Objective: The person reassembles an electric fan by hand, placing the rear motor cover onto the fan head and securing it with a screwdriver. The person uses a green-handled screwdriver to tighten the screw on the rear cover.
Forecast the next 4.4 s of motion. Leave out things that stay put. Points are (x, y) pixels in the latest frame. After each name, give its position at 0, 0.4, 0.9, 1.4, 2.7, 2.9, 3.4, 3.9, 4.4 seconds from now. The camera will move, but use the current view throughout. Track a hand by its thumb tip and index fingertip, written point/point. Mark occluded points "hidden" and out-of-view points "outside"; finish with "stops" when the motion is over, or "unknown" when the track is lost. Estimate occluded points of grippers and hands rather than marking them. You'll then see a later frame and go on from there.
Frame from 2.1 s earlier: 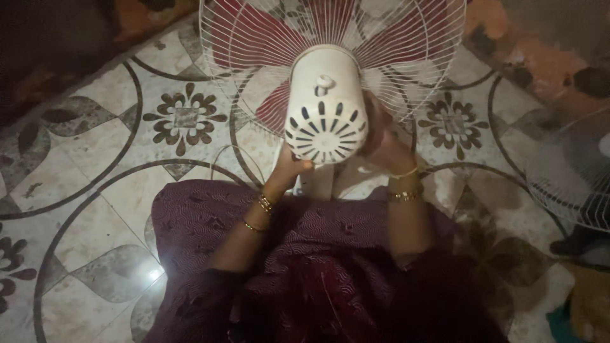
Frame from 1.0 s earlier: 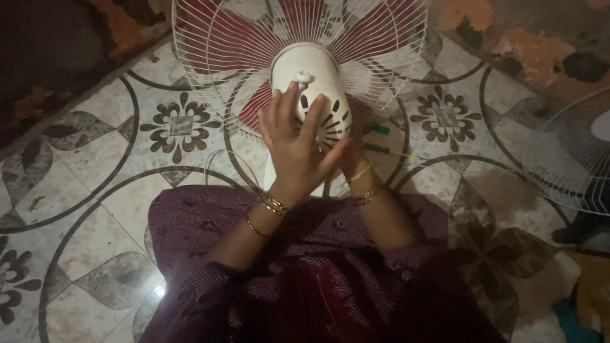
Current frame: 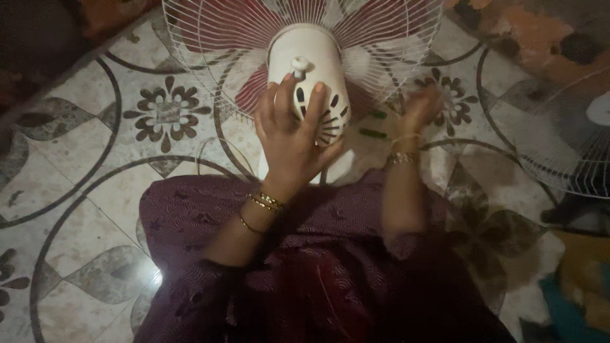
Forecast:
white table fan with red blades: (306, 65) (308, 57) (304, 54) (303, 59) (304, 61) (305, 61) (303, 61) (305, 60) (296, 55)
green-handled screwdriver with yellow shaft: (386, 137) (391, 132) (380, 114) (348, 57) (420, 63) (407, 81) (421, 86) (419, 86) (382, 40)
right hand: (431, 80)/(424, 82) (375, 105)/(369, 110) (442, 77)/(433, 79) (362, 102)/(379, 85) (432, 108)/(436, 101) (417, 104)/(428, 93) (434, 141)/(440, 120) (440, 123)/(450, 113) (423, 119)/(424, 101)

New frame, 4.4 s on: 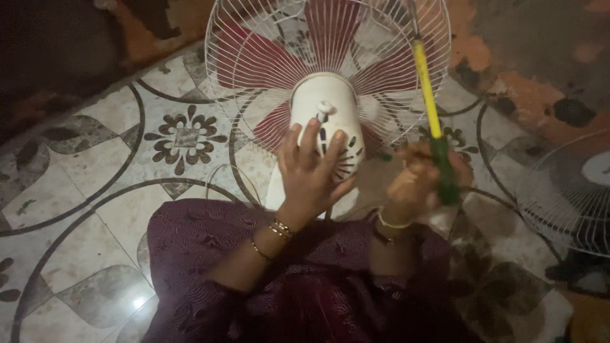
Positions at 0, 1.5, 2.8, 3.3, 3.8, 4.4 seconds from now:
green-handled screwdriver with yellow shaft: (433, 119) (273, 150) (272, 144) (265, 137) (297, 137) (381, 155)
left hand: (356, 179)/(340, 137) (319, 214)/(313, 180) (319, 212)/(307, 171) (313, 205)/(296, 164) (313, 198)/(300, 160) (341, 190)/(329, 173)
right hand: (432, 167)/(433, 153) (260, 153)/(263, 134) (260, 149)/(266, 135) (268, 144)/(266, 127) (304, 145)/(310, 130) (398, 183)/(403, 167)

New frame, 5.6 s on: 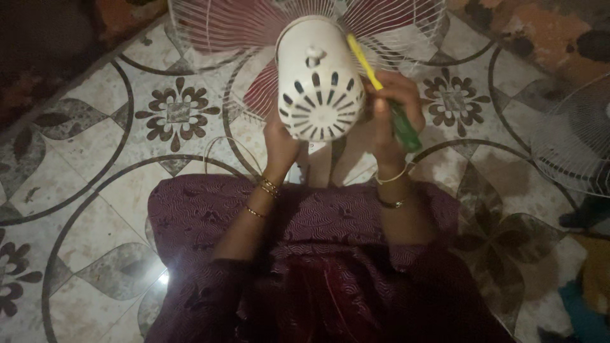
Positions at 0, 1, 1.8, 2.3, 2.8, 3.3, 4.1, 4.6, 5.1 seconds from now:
white table fan with red blades: (315, 61) (307, 60) (321, 62) (317, 52) (344, 55) (349, 68) (347, 60) (332, 65) (337, 64)
green-handled screwdriver with yellow shaft: (378, 89) (418, 90) (403, 88) (414, 108) (300, 127) (316, 141) (302, 145) (306, 145) (312, 150)
left hand: (312, 120)/(292, 96) (313, 122)/(304, 109) (331, 126)/(299, 90) (332, 141)/(287, 98) (321, 139)/(308, 107) (333, 128)/(303, 88) (300, 137)/(297, 120) (313, 136)/(308, 126) (312, 142)/(314, 123)
right hand: (382, 96)/(382, 88) (424, 127)/(417, 114) (422, 93)/(412, 87) (460, 188)/(446, 140) (304, 160)/(303, 152) (321, 171)/(325, 166) (302, 167)/(299, 159) (308, 140)/(331, 92) (323, 119)/(370, 86)

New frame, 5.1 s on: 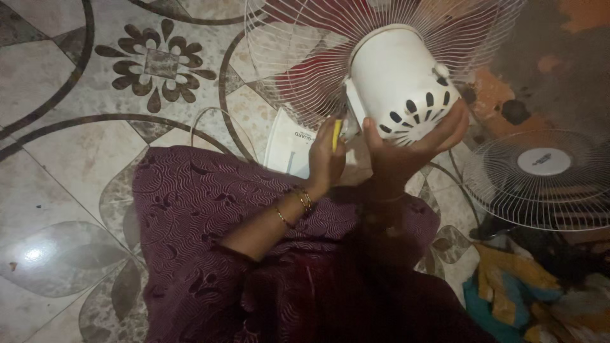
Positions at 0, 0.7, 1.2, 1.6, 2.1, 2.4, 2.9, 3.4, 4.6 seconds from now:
white table fan with red blades: (396, 71) (398, 68) (381, 64) (381, 64) (370, 65) (365, 70) (365, 65) (363, 57) (368, 60)
green-handled screwdriver with yellow shaft: (335, 145) (338, 136) (296, 137) (373, 130) (488, 155) (442, 133) (438, 133) (413, 142) (438, 141)
left hand: (337, 137)/(342, 119) (345, 135)/(347, 117) (306, 115)/(318, 109) (382, 108)/(389, 95) (394, 134)/(411, 96) (370, 143)/(386, 97) (375, 143)/(386, 96) (374, 137)/(390, 94) (378, 141)/(383, 86)
right hand: (378, 120)/(460, 106) (360, 115)/(443, 112) (395, 148)/(447, 150) (371, 187)/(388, 201) (500, 165)/(487, 153) (437, 135)/(444, 131) (437, 135)/(433, 130) (422, 147)/(420, 138) (443, 137)/(436, 127)

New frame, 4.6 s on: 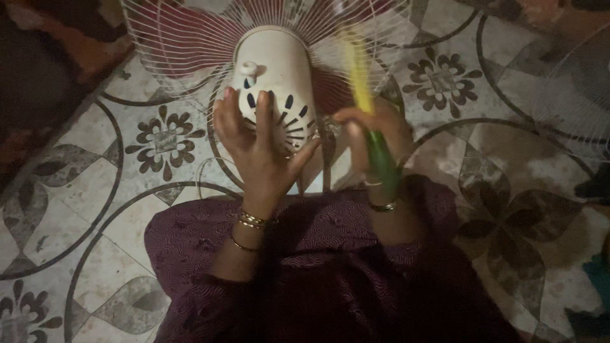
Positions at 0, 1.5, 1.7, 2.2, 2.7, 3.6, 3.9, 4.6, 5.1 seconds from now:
green-handled screwdriver with yellow shaft: (368, 119) (341, 81) (344, 85) (348, 91) (386, 105) (356, 95) (363, 94) (351, 85) (394, 117)
left hand: (319, 140)/(265, 97) (286, 148)/(259, 97) (290, 151)/(267, 99) (292, 142)/(271, 110) (329, 141)/(280, 98) (327, 135)/(293, 92) (326, 137)/(295, 94) (327, 132)/(303, 92) (320, 133)/(288, 90)
right hand: (370, 114)/(361, 105) (311, 123)/(343, 87) (315, 134)/(345, 97) (318, 128)/(343, 99) (392, 107)/(396, 95) (354, 99)/(368, 96) (361, 103)/(376, 92) (359, 100)/(358, 84) (407, 139)/(422, 128)

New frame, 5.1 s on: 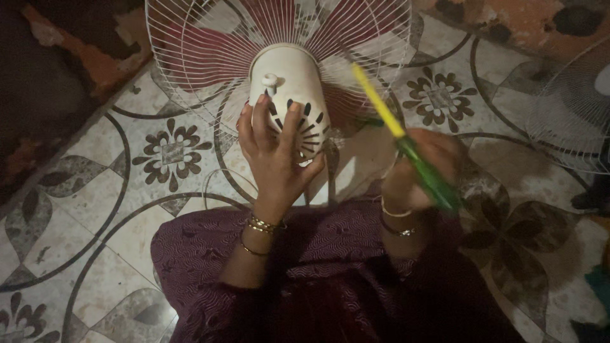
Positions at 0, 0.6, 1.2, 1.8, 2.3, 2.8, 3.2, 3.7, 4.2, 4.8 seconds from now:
white table fan with red blades: (287, 84) (287, 82) (282, 83) (286, 83) (293, 79) (296, 82) (306, 77) (311, 78) (310, 78) (318, 76)
green-handled screwdriver with yellow shaft: (398, 133) (369, 107) (390, 125) (370, 79) (295, 103) (226, 126) (264, 147) (292, 162) (294, 183) (286, 181)
left hand: (326, 148)/(299, 107) (326, 152)/(308, 109) (331, 154)/(309, 111) (326, 163)/(279, 144) (317, 179)/(283, 138) (321, 182)/(283, 137) (326, 181)/(289, 132) (260, 156)/(250, 141) (286, 147)/(286, 132) (309, 149)/(301, 130)
right hand: (410, 154)/(425, 144) (378, 118)/(412, 106) (403, 134)/(407, 120) (457, 113)/(450, 99) (226, 127)/(186, 113) (244, 140)/(210, 130) (256, 139)/(237, 130) (313, 175)/(313, 170) (293, 146)/(360, 132) (293, 139)/(321, 134)

